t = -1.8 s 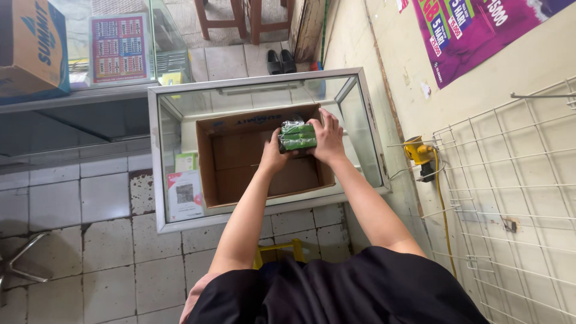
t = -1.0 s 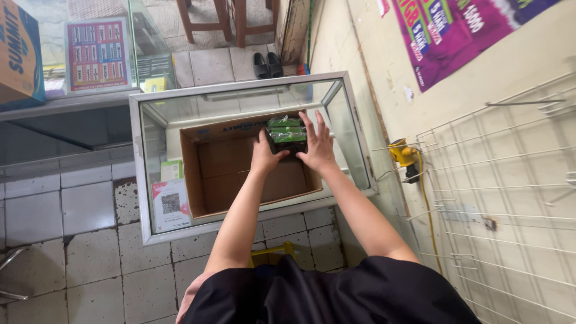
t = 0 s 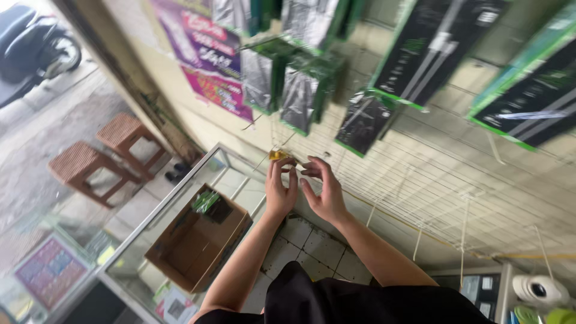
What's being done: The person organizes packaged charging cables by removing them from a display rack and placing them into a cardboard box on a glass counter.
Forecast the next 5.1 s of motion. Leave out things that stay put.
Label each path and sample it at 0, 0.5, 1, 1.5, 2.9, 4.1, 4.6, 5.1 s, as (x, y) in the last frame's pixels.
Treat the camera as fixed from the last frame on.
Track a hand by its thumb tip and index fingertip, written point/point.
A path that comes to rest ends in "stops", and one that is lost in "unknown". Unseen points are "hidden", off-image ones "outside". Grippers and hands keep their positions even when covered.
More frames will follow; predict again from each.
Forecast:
bundle of green-black cable packs: (363, 124) (363, 124) (362, 127) (353, 134) (264, 197) (214, 217) (214, 209) (218, 209)
left hand: (292, 169)/(291, 158) (365, 131)/(345, 106) (366, 122)/(345, 108) (355, 123)/(337, 106) (263, 204)/(260, 188) (220, 224)/(207, 223) (222, 218)/(204, 220) (229, 221)/(213, 213)
right hand: (301, 180)/(308, 157) (373, 147)/(387, 132) (366, 135)/(387, 120) (360, 137)/(375, 124) (271, 193)/(272, 176) (226, 213)/(215, 207) (226, 212)/(211, 196) (231, 211)/(226, 192)

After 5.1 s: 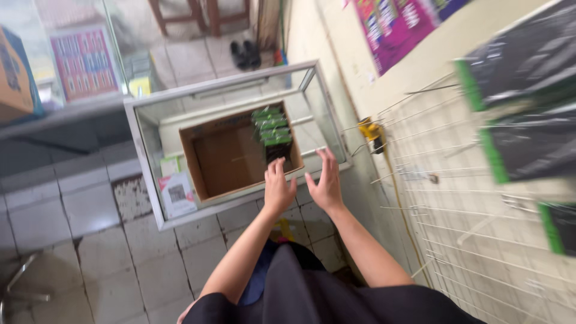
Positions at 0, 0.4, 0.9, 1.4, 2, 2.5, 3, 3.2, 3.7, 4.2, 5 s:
bundle of green-black cable packs: (561, 227) (561, 227) (561, 227) outside (572, 214) outside outside outside (554, 253) (329, 163) (277, 166)
left hand: (293, 178)/(282, 157) (367, 213)/(379, 197) (567, 284)/outside outside outside outside outside outside outside (335, 170)/(309, 151) (266, 177)/(261, 159)
right hand: (306, 174)/(318, 150) (376, 222)/(402, 200) outside outside outside outside outside outside outside (334, 194)/(380, 146) (284, 173)/(285, 156)

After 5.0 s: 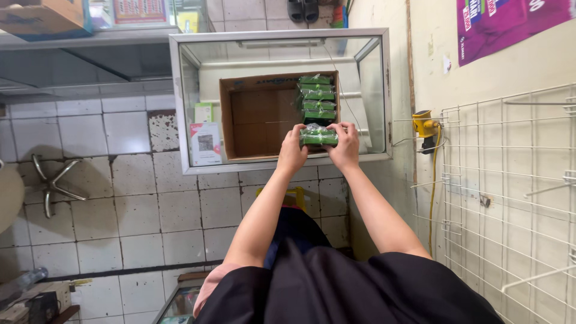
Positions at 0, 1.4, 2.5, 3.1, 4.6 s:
bundle of green-black cable packs: outside outside outside outside (562, 192)
left hand: (305, 146)/(304, 126) (378, 176)/(376, 148) outside outside outside
right hand: (324, 146)/(330, 129) (393, 177)/(422, 161) outside outside (551, 229)/outside

